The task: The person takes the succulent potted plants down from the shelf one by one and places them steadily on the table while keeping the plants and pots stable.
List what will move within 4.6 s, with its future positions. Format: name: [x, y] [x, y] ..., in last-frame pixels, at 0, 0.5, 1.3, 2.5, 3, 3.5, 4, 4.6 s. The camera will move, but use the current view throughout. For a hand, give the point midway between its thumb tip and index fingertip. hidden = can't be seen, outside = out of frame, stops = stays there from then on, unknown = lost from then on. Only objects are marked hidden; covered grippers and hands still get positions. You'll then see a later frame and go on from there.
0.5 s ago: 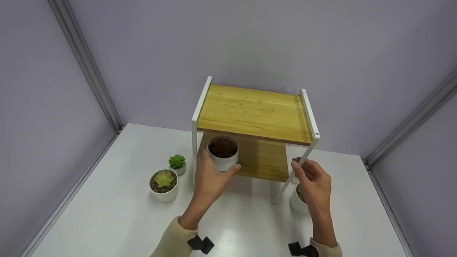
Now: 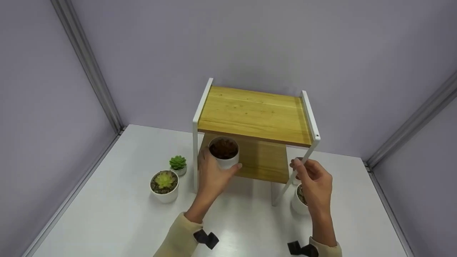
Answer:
reddish-brown succulent in a round white pot: [224, 153] [224, 154] [224, 153] [226, 152] [229, 153] [231, 155] [231, 159] [229, 163]
left hand: [224, 151] [223, 149] [224, 146] [228, 146] [231, 147] [233, 151] [231, 154] [230, 159]

